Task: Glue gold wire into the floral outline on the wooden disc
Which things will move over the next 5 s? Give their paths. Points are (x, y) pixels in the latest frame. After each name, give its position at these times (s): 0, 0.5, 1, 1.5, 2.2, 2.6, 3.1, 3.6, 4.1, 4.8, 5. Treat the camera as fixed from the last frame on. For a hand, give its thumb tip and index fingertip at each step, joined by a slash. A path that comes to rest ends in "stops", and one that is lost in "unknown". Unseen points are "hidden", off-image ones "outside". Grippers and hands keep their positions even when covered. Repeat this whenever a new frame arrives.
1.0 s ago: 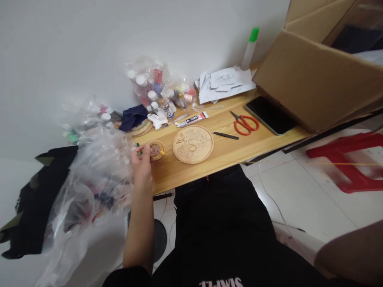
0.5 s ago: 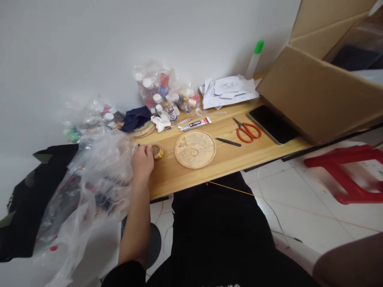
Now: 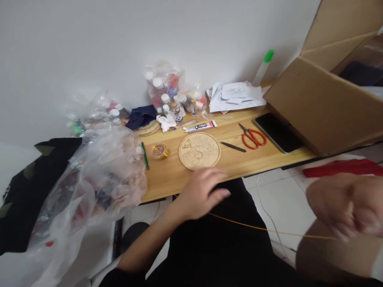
red-handled scissors: (251, 137) (251, 137) (249, 136) (277, 128) (191, 190) (176, 183) (173, 182) (174, 183) stops
length of gold wire: (281, 232) (260, 201) (264, 227) (78, 190) outside outside outside outside outside outside outside
left hand: (221, 187)/(221, 176) (235, 216)/(238, 215) (240, 236)/(243, 235) (142, 260)/(147, 257) outside outside outside outside outside outside outside
right hand: (380, 234)/(362, 225) (265, 138)/(263, 137) (247, 140)/(252, 141) (264, 131)/(264, 133) (174, 194)/(188, 199) (156, 184)/(174, 193) (153, 188)/(171, 190) (155, 191)/(170, 190) (155, 193)/(175, 191) stops

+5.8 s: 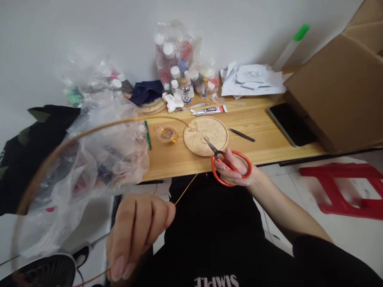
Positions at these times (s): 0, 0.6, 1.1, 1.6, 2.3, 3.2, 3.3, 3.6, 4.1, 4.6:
red-handled scissors: (227, 163) (237, 158) (263, 126) (268, 125) stops
length of gold wire: (33, 187) (95, 179) (146, 181) (153, 179) (161, 177) (198, 166) (200, 169) (251, 203) (363, 139) (243, 106)
spool of gold wire: (168, 136) (168, 136) (168, 136) (168, 136) (156, 122) stops
left hand: outside/(101, 277) (127, 279)/(113, 261) (133, 260)/(132, 237) unknown
right hand: (224, 145)/(219, 169) (233, 143)/(230, 160) (263, 128)/(266, 129) (231, 122)/(233, 116) (161, 130)/(146, 119) (198, 151)/(186, 153) (206, 151)/(195, 161) (293, 160)/(267, 168) (356, 159)/(344, 157) (247, 105)/(249, 116)

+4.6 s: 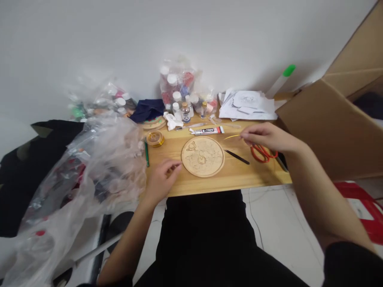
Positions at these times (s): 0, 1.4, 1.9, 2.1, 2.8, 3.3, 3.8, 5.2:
length of gold wire: (238, 136) (232, 127) (227, 130) stops
left hand: (180, 167)/(183, 166) (178, 161)/(181, 156) (198, 177)/(193, 163) (198, 180)/(195, 166) (199, 181)/(197, 169) (204, 185)/(200, 172) stops
right hand: (242, 138)/(244, 144) (234, 130)/(230, 128) (204, 178)/(202, 160) (204, 181)/(199, 161) (203, 180)/(199, 162) (204, 180)/(198, 165) (207, 181)/(199, 168) (204, 179)/(201, 165)

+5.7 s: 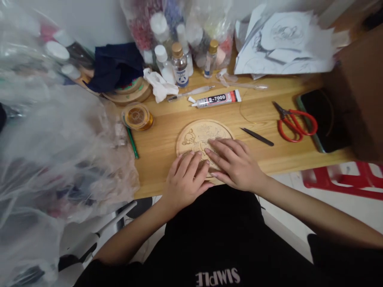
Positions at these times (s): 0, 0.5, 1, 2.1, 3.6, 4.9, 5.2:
left hand: (215, 182)/(207, 164) (207, 181)/(206, 163) (211, 179)/(208, 155) (211, 189)/(204, 153) (178, 162)/(175, 143) stops
right hand: (210, 174)/(206, 151) (213, 173)/(210, 146) (242, 150)/(235, 139) (257, 143)/(257, 136) (243, 139)/(237, 134) (240, 115)/(238, 118) (242, 109)/(246, 117)

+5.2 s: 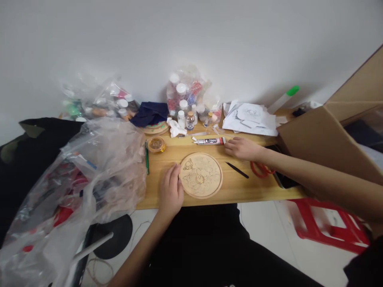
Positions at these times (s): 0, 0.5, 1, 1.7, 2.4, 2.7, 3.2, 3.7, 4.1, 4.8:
length of gold wire: (227, 143) (266, 127) (290, 243) (241, 266) (240, 217) (244, 220) (245, 229) (243, 219) (242, 219) (237, 221)
left hand: (178, 180)/(181, 165) (178, 181)/(180, 167) (180, 180)/(182, 180) (180, 179)/(183, 169) (181, 183)/(185, 164) (180, 183)/(184, 165) (182, 186)/(187, 165) (189, 182)/(187, 165) (187, 181)/(188, 165) (203, 153)/(205, 154)
right hand: (227, 150)/(229, 155) (262, 124)/(263, 125) (257, 164)/(253, 161) (223, 182)/(218, 179) (243, 168)/(238, 166) (242, 171)/(237, 170) (227, 175)/(223, 173) (226, 173)/(226, 173) (230, 171)/(230, 171) (230, 169)/(231, 171)

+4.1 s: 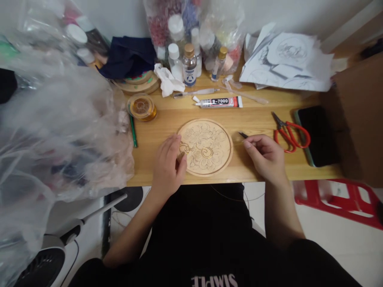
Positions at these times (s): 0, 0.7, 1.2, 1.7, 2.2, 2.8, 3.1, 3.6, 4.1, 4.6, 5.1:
length of gold wire: (251, 199) (248, 203) (248, 195) (245, 194) stops
left hand: (184, 156)/(184, 136) (208, 118)/(210, 120) (204, 121)/(209, 122) (199, 119)/(206, 120) (200, 122)/(206, 121) stops

